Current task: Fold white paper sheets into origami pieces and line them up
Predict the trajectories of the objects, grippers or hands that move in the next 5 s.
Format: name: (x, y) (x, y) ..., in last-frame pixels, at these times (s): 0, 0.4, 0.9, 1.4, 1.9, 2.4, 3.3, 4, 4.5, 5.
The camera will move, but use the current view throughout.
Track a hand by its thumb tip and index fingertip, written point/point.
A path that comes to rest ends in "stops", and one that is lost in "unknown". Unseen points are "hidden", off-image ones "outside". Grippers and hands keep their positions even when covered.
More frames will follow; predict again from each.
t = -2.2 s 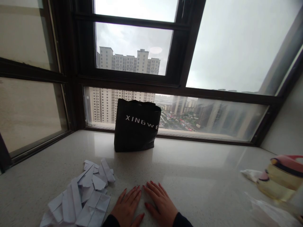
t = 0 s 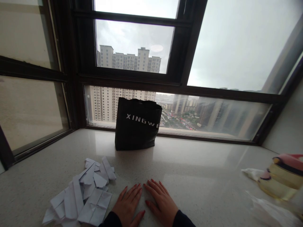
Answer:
pile of white origami pieces: (80, 193) (80, 193) (80, 193) (86, 193) (119, 202) (123, 208) (119, 225) stops
white paper boat: (108, 168) (108, 168) (108, 168) (108, 168) (138, 179) (146, 168) (140, 174) (135, 185) (138, 183) (136, 186)
white paper boat: hidden hidden hidden hidden hidden (125, 175) (131, 185) (132, 187) (135, 187) (134, 190)
folded white paper square: (95, 206) (95, 206) (95, 206) (95, 206) (133, 226) outside stops
left hand: (144, 213)/(143, 193) (144, 213)/(143, 192) (144, 213)/(144, 192) (98, 172)/(95, 164) (131, 191)/(131, 178) (130, 181)/(128, 166) (131, 185)/(130, 180) (132, 189)/(132, 181) (132, 189)/(131, 182) (133, 189)/(132, 184)
right hand: (147, 204)/(143, 187) (147, 205)/(143, 186) (147, 204)/(143, 187) (147, 203)/(143, 186) (148, 193)/(148, 187) (149, 176)/(148, 177) (151, 178)/(153, 182) (145, 192)/(149, 195) (146, 191)/(148, 195) (145, 183)/(146, 179)

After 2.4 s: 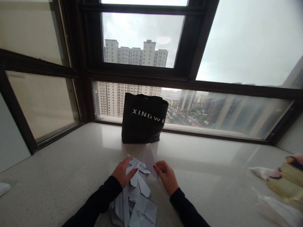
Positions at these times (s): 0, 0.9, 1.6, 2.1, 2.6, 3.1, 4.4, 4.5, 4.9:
pile of white origami pieces: (132, 191) (130, 201) stops
white paper boat: (151, 160) (146, 164) (141, 174) (144, 173) (142, 175) (141, 174) (159, 173) stops
white paper boat: (132, 165) (138, 174) (139, 176) (141, 176) (140, 179) (139, 176) hidden hidden hidden
white paper airplane: hidden hidden hidden hidden hidden hidden (141, 172) (139, 169) (127, 157)
left hand: (137, 170)/(135, 158) (137, 174)/(136, 170) (138, 177)/(138, 171) (138, 177)/(137, 172) (139, 177)/(138, 173) (139, 183)/(136, 168) (137, 186)/(138, 168) (134, 180)/(138, 164) (124, 165)/(127, 152)
right hand: (154, 167)/(153, 168) (157, 169)/(158, 173) (150, 180)/(154, 183) (151, 180)/(154, 184) (150, 173)/(152, 170) (151, 174)/(151, 173) (167, 179)/(165, 180) stops

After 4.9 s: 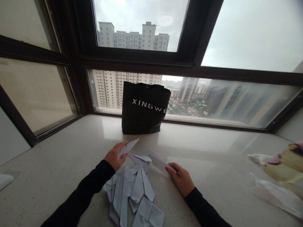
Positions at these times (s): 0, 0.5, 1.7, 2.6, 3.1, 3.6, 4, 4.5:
white paper boat: (160, 163) (159, 163) (149, 171) (167, 172) (171, 173) (167, 176) (172, 163) (174, 153)
white paper boat: (121, 194) (121, 199) (145, 171) hidden hidden hidden hidden hidden
white paper airplane: (128, 148) (129, 167) (125, 154) stops
left hand: (126, 155)/(128, 142) (128, 185)/(124, 171) (143, 179)/(142, 166) (164, 177)/(162, 170) (163, 174)/(162, 173) (162, 176)/(159, 176) (162, 170)/(161, 160) (117, 167)/(120, 166)
right hand: (167, 168)/(166, 168) (167, 169)/(166, 170) (159, 177)/(156, 166) (172, 174)/(168, 173) (172, 176)/(172, 174) (172, 177)/(168, 178) (178, 161)/(177, 162) (180, 150)/(180, 147)

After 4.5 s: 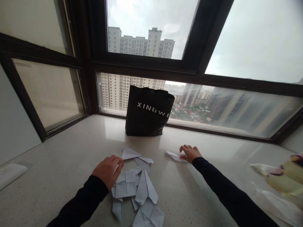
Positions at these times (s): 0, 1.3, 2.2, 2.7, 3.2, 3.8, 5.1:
white paper airplane: (145, 188) (165, 177) (170, 177) (167, 182) (161, 196) (155, 204) (124, 153)
white paper airplane: (144, 161) (145, 162) (149, 151) (140, 168) (146, 176) (155, 190) hidden
left hand: (121, 165)/(123, 165) (137, 165)/(145, 159) (148, 155)/(146, 148) (146, 180)/(136, 168) (146, 176)/(149, 189) (154, 195)/(164, 208) (129, 157)/(128, 161)
right hand: (181, 154)/(181, 151) (169, 177)/(167, 187) (172, 177)/(169, 186) (172, 181)/(171, 184) (170, 194)/(172, 199) (160, 197)/(161, 199) (157, 185)/(154, 182)

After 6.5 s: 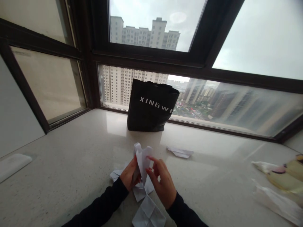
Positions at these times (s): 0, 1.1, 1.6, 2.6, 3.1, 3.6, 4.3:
white paper airplane: (145, 160) (149, 160) (137, 149) hidden hidden hidden hidden
white paper airplane: (141, 161) (139, 165) (125, 151) (160, 196) (174, 210) (174, 209) (186, 166)
right hand: (147, 172)/(146, 160) (146, 167)/(153, 170) (145, 163)/(152, 151) (163, 212)/(167, 207) (181, 219)/(176, 218) (180, 215)/(176, 213) (189, 166)/(197, 169)

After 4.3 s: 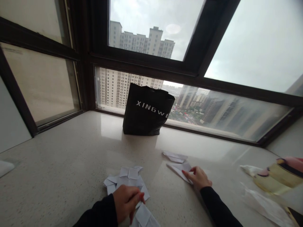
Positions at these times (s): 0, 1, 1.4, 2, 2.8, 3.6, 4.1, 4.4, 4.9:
folded white paper square: (128, 177) (129, 164) (129, 167) (129, 179) (132, 173) (137, 179) hidden hidden hidden
folded white paper square: hidden (140, 187) (152, 167) (138, 176) (134, 177) (138, 180) hidden hidden hidden
folded white paper square: (146, 218) (146, 218) (146, 218) (146, 218) (147, 179) (139, 182) (179, 192) (178, 186) (179, 185)
left hand: (144, 192)/(145, 206) (126, 160)/(120, 157) (129, 166)/(128, 154) (132, 175)/(136, 165) (133, 172)/(135, 164) (136, 181)/(137, 161) (129, 176)/(134, 168) (126, 176)/(130, 172) (134, 177)/(129, 169)
right hand: (184, 170)/(191, 173) (144, 188)/(149, 184) (158, 169)/(162, 170) (141, 175)/(146, 176) (151, 176)/(156, 175) (143, 176)/(144, 172) (182, 188)/(186, 195) (183, 183)/(186, 189) (184, 180)/(189, 179)

